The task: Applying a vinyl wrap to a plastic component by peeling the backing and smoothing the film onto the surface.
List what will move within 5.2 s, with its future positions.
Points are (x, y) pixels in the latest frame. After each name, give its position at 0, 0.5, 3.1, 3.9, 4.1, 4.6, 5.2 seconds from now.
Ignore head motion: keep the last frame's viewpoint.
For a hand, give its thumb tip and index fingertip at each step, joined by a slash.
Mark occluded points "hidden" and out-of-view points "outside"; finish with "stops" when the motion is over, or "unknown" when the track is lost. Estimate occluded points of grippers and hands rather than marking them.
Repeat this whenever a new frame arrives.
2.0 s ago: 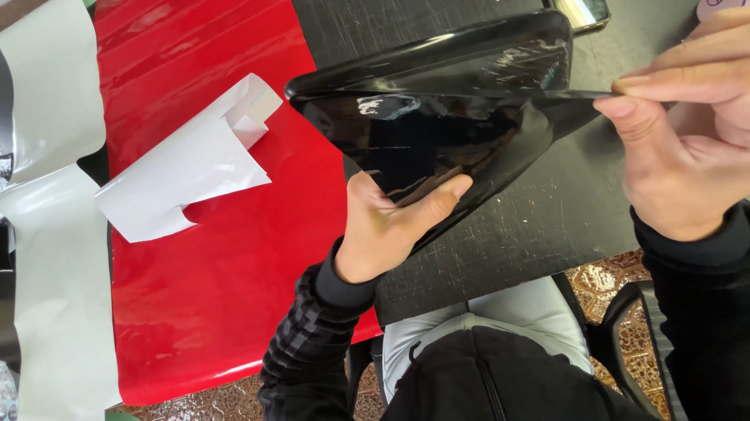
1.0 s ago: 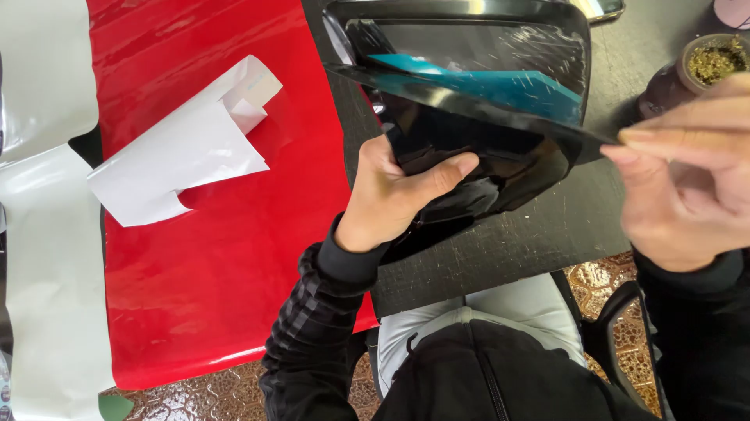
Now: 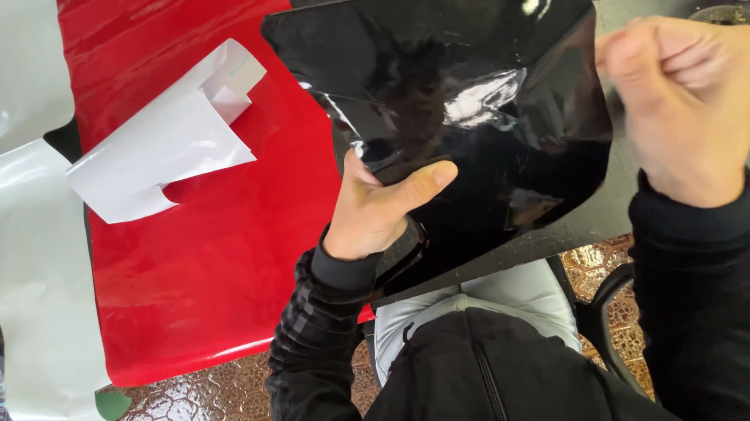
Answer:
black plastic fairing panel: (457, 140) (476, 131) hidden (493, 160) (493, 175) (479, 188) (446, 187)
glossy black vinyl film: (463, 129) (487, 114) (503, 161) (505, 151) (507, 167) (494, 185) (470, 186)
left hand: (451, 166)/(426, 175) (450, 99)/(441, 67) unknown
right hand: (606, 40)/(584, 70) (576, 76)/(574, 60) (535, 245)/(541, 219) (568, 148)/(586, 112) (559, 119)/(565, 112) (547, 111)/(554, 137) (554, 161)/(540, 163)

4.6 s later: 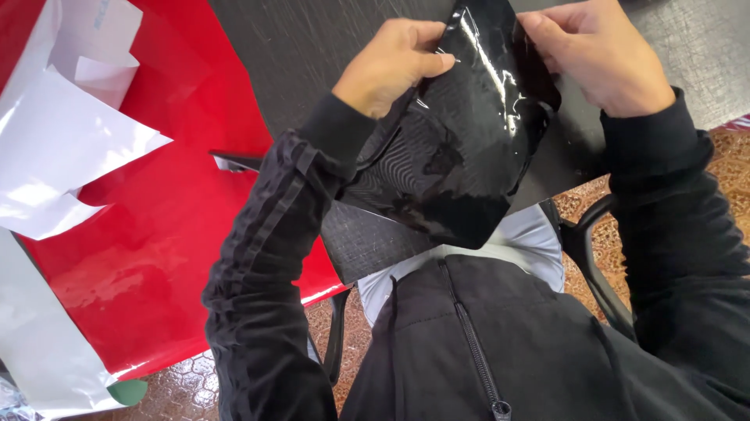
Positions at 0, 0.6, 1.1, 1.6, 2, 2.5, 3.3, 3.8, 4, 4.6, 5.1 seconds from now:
black plastic fairing panel: (443, 134) (403, 137) (397, 134) (397, 134) (388, 131) (384, 125) (381, 129) (375, 126) (377, 126) (373, 127) (380, 125)
glossy black vinyl film: (459, 129) (432, 132) (431, 129) (431, 129) (428, 123) (431, 118) (432, 126) (421, 127) (417, 130) (414, 139) (435, 113)
left hand: (454, 62)/(465, 60) (446, 79)/(463, 67) (502, 216)/(526, 140) (519, 295)/(549, 223) (458, 178)/(455, 112) (456, 185)/(457, 118) (448, 171)/(423, 102) (440, 156)/(411, 121) (441, 160)/(411, 121) (443, 168)/(402, 156) (448, 157)/(408, 123)
right hand: (521, 16)/(532, 56) (532, 91)/(515, 92) (516, 174)/(507, 79) (622, 1)/(636, 19) (522, 45)/(520, 34) (545, 41)/(551, 63) (528, 59)/(538, 63) (501, 79)/(529, 65) (480, 98)/(510, 90) (506, 104)/(534, 95) (561, 6)/(576, 15)

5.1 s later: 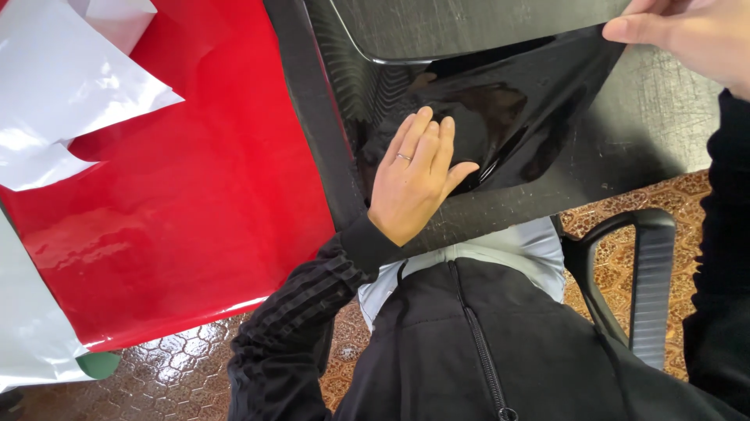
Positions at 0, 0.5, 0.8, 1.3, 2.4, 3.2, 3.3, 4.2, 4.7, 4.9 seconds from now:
black plastic fairing panel: (418, 119) (423, 115) (425, 116) (427, 117) (430, 110) (430, 110) (431, 109) (429, 105) (424, 107) (422, 105)
left hand: (480, 162)/(447, 121) (474, 148)/(459, 110) (489, 189)/(488, 130) (472, 212)/(502, 160) (469, 179)/(452, 26) (461, 75)/(438, 23) (470, 116)/outside (432, 62)/(414, 42) (438, 117)/(412, 38) (436, 111)/(410, 45)
right hand: (610, 25)/(623, 37) (610, 18)/(572, 12) (610, 17)/(573, 13) (605, 19)/(574, 17) (608, 21)/(573, 11) (600, 17)/(579, 6) (598, 17)/(581, 6) (596, 21)/(572, 7) (602, 20)/(589, 20) (598, 53)/(609, 55)

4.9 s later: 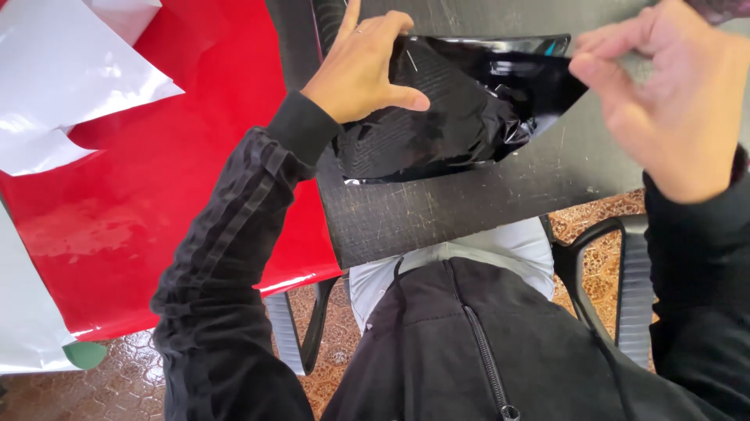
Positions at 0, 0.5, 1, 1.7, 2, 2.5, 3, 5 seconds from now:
black plastic fairing panel: (416, 103) (413, 106) (420, 106) (420, 108) (421, 107) (424, 109) (427, 111) (495, 143)
glossy black vinyl film: (455, 105) (456, 112) (458, 109) (459, 106) (460, 103) (462, 104) (465, 104) (514, 134)
left hand: (430, 109)/(406, 44) (429, 93)/(408, 48) (423, 48)/(393, 53) (449, 86)/(413, 54) (440, 44)/(401, 58) (451, 104)/(421, 54) (456, 71)/(412, 54) (558, 29)/(536, 34)
right hand: (583, 54)/(593, 56) (582, 71)/(611, 77) (588, 37)/(603, 40) (593, 16)/(612, 22) (592, 15)/(604, 19) (593, 8)/outside (594, 6)/outside (559, 121)/(634, 29)

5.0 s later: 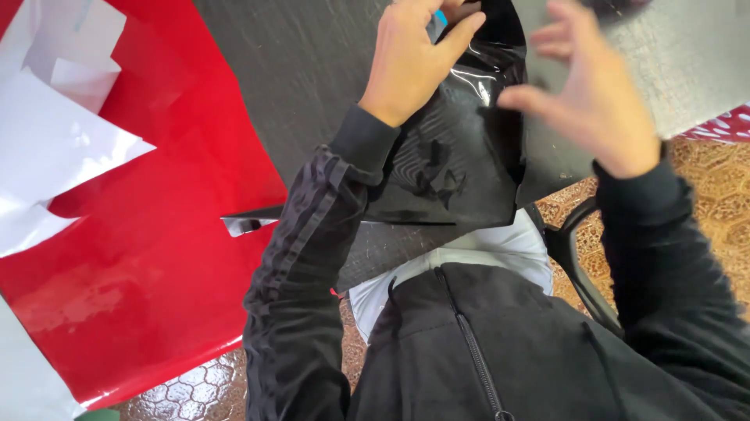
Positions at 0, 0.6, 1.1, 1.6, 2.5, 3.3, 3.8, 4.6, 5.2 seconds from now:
glossy black vinyl film: (459, 123) (459, 129) (457, 108) (455, 106) (457, 103) (456, 101) (460, 97) (467, 109) (465, 107)
left hand: (477, 20)/(458, 27) (481, 48)/(463, 57) outside/(451, 2) (417, 16)/(425, 4) (446, 21)/outside (455, 18)/outside (455, 13)/outside (471, 14)/outside (474, 25)/outside
right hand: (502, 103)/(550, 7) (481, 124)/(502, 38) (488, 122)/(538, 71) (451, 123)/(438, 93) (519, 116)/(502, 92) (534, 115)/(525, 102) (448, 149)/(436, 122) (564, 83)/(568, 63) (536, 85)/(556, 80)

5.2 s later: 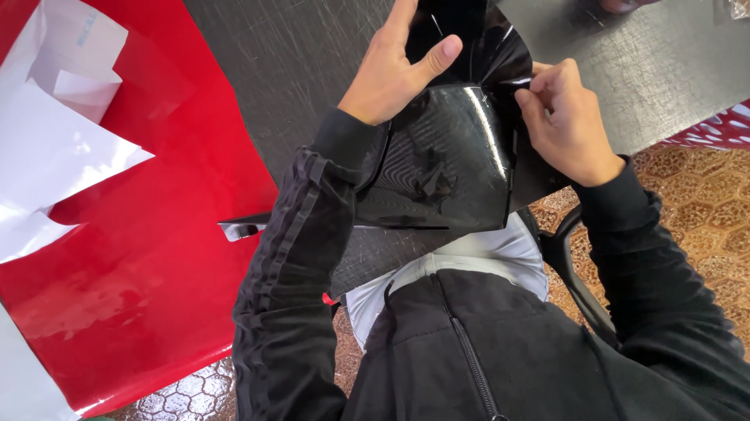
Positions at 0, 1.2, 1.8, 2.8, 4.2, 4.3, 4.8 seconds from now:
black plastic fairing panel: (436, 140) (446, 144) (453, 142) (446, 138) stops
left hand: (459, 40)/outside (457, 25)/outside (460, 23)/outside stops
right hand: (524, 95)/(542, 91) (502, 114)/(515, 150) (536, 123)/(526, 115) (504, 141)/(500, 120) (518, 111)/(497, 94) (531, 111)/(510, 101) (501, 108)/(478, 97)

